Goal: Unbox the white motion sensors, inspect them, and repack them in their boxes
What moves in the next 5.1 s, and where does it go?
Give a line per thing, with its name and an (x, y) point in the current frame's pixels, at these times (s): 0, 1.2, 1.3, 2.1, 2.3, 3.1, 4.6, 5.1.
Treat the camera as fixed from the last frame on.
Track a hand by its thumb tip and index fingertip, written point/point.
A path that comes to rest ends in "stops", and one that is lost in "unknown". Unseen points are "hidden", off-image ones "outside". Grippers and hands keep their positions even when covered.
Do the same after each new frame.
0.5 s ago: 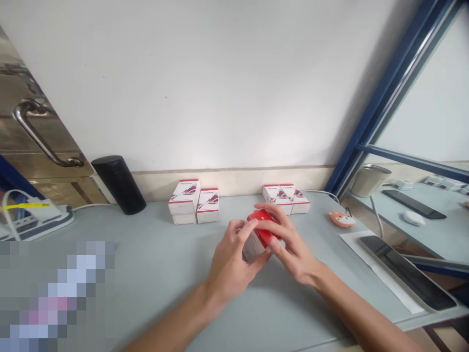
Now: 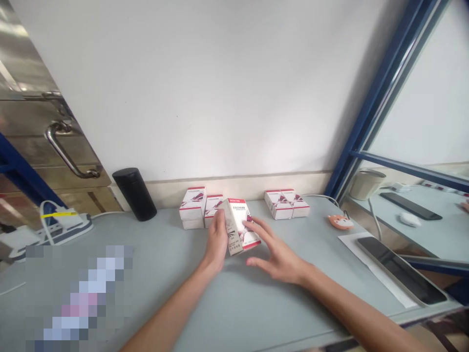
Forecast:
white and red sensor box: (239, 226) (214, 199) stops
white and red sensor box: (278, 203) (276, 197) (268, 201) (259, 205) (256, 206) stops
small white swivel mount: hidden hidden hidden hidden hidden hidden (263, 203) (278, 210)
left hand: (222, 210)/(232, 209) (226, 222)/(226, 211) (232, 225)/(236, 217) (248, 209)/(242, 204) (263, 222)/(253, 207) (258, 229)/(255, 211) (250, 226)/(257, 208) (251, 226)/(253, 207)
right hand: (250, 259)/(247, 222) (274, 217)/(268, 201) (274, 220)/(262, 204) (264, 211)/(259, 204) (262, 217)/(260, 200) (265, 204)/(262, 208) (270, 206)/(270, 206) (278, 212)/(274, 212)

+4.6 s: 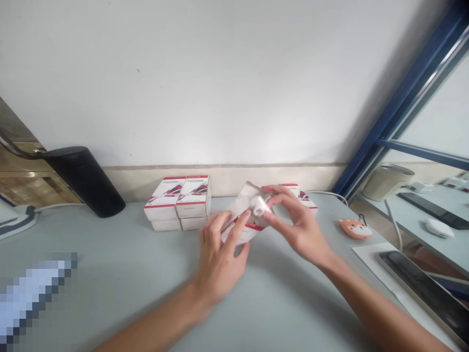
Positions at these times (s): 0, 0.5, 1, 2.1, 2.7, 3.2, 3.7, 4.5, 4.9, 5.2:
white and red sensor box: (245, 219) (241, 221) (239, 221) (236, 221) (238, 221) (239, 221) (241, 221) (254, 227) (247, 223) (243, 220)
white motion sensor: hidden (250, 215) hidden (243, 212) (245, 213) (246, 213) (248, 213) (264, 206) (271, 204) (288, 194)
clear plastic bag: hidden hidden hidden hidden hidden hidden hidden hidden (274, 200) (287, 196)
small white swivel mount: (258, 205) (277, 210) hidden (286, 216) stops
white mounting plate: hidden hidden (251, 212) (270, 216) (278, 216) (281, 215) (292, 210) (285, 216) (282, 218) (282, 218)
left hand: (239, 234)/(249, 214) (240, 234)/(244, 212) (238, 233)/(246, 218) (236, 233)/(237, 214) (237, 233)/(239, 215) (239, 233)/(241, 214) (240, 231)/(242, 214) (243, 237)/(263, 223) (241, 235)/(253, 213) (242, 237)/(254, 217)
right hand: (267, 211)/(268, 211) (277, 214)/(272, 212) (263, 229)/(253, 224) (286, 214)/(278, 213) (277, 210)/(275, 216) (272, 205)/(268, 205) (282, 200)/(279, 201) (273, 218)/(275, 229) (292, 195)/(289, 196) (305, 185)/(307, 188)

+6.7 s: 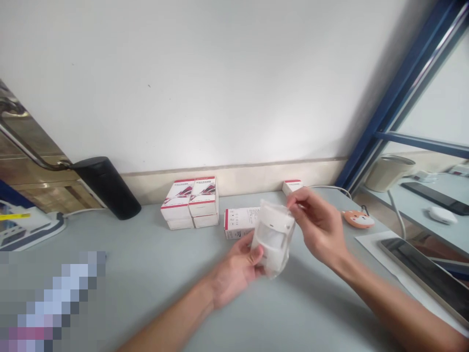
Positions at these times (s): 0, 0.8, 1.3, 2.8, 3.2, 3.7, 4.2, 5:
white motion sensor: (272, 241) (271, 250) (257, 251) (260, 247) (260, 249) stops
clear plastic bag: (274, 236) (282, 208) (267, 199) (243, 199) stops
left hand: (265, 245)/(275, 237) (273, 252)/(279, 243) (262, 247)/(269, 234) (249, 239)/(269, 236) (251, 239)/(273, 241) (250, 241)/(275, 248) (252, 240)/(276, 246) (252, 244)/(275, 243)
right hand: (291, 203)/(288, 210) (291, 187)/(291, 194) (284, 191)/(284, 191) (302, 177)/(306, 194) (325, 163)/(321, 182) (329, 162)/(325, 174) (336, 159)/(337, 171) (327, 166)/(329, 173)

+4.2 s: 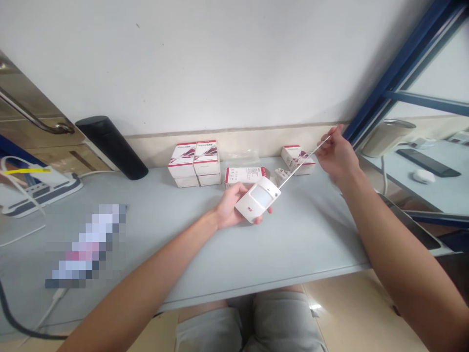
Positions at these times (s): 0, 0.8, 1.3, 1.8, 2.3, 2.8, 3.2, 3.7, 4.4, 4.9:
white motion sensor: (257, 199) (257, 201) (257, 204) (257, 203) (253, 198) (247, 194) (242, 189) (224, 174) (226, 175) (239, 183)
clear plastic bag: (242, 159) (242, 159) (242, 159) (242, 159) (242, 159) (242, 159) (242, 159) (242, 159) (251, 153) (261, 154)
left hand: (250, 190)/(269, 195) (250, 193)/(269, 194) (250, 193)/(268, 196) (249, 193)/(268, 192) (244, 190)/(260, 184) (238, 186)/(256, 185) (233, 182)/(251, 178) (215, 171)/(227, 166) (218, 173)/(225, 168) (230, 178)/(241, 175)
right hand: (334, 119)/(333, 131) (324, 125)/(325, 134) (314, 134)/(319, 139) (318, 130)/(322, 134) (299, 139)/(304, 147) (277, 153)/(280, 160) (265, 167)/(259, 173) (283, 159)/(276, 159) (266, 146)/(266, 148) (281, 143)/(280, 146)

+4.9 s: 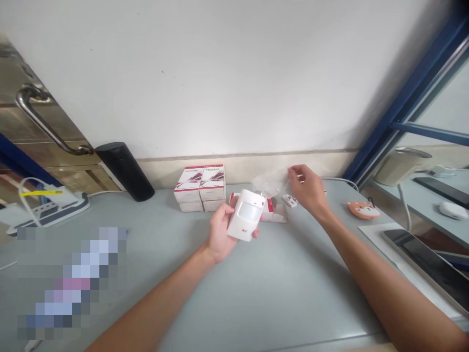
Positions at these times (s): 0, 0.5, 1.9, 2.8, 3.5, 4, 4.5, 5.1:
white motion sensor: (246, 215) (243, 214) (243, 214) (252, 207) (258, 206) (258, 209) (253, 208) (237, 196)
clear plastic bag: (270, 184) (266, 183) (251, 185) (263, 184) (255, 192) (258, 210) (255, 211) (243, 198)
left hand: (237, 209)/(248, 205) (236, 208)/(249, 203) (237, 199)/(244, 198) (251, 207)/(252, 200) (253, 215)/(255, 203) (261, 223)/(257, 207) (262, 221)/(256, 208) (236, 190)/(238, 186)
right hand: (290, 171)/(289, 173) (285, 171)/(283, 173) (257, 193)/(260, 207) (259, 214)/(251, 202) (263, 214)/(263, 207) (262, 224)/(262, 216) (258, 235)/(254, 221) (263, 188)/(260, 193)

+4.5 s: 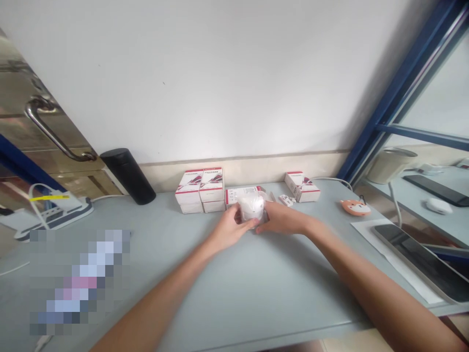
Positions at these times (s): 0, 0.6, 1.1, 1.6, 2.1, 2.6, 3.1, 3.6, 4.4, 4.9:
white and red sensor box: (239, 196) (239, 196) (239, 196) (239, 196) (239, 196) (239, 196) (239, 196) (239, 196) (257, 197) (257, 204)
white motion sensor: (251, 207) (236, 196) (238, 194) (245, 195) (246, 201) (250, 205) (246, 193) (239, 220) (288, 169) (276, 182)
clear plastic bag: (252, 208) (239, 196) (241, 196) (248, 196) (247, 201) (251, 205) (248, 193) (239, 220) (289, 166) (276, 181)
left hand: (259, 219)/(254, 207) (234, 190)/(236, 187) (240, 194)/(236, 183) (241, 204)/(237, 188) (244, 203)/(240, 189) (238, 196)/(248, 189) (237, 191)/(243, 201) (231, 190)/(240, 209) (264, 206)/(263, 193) (272, 209)/(267, 191)
right hand: (257, 233)/(252, 220) (259, 188)/(257, 192) (256, 192)/(259, 190) (267, 195)/(271, 190) (263, 195)/(269, 202) (264, 193)/(271, 200) (265, 183)/(269, 190) (249, 241)/(238, 197) (281, 183)/(291, 153) (274, 192)/(278, 166)

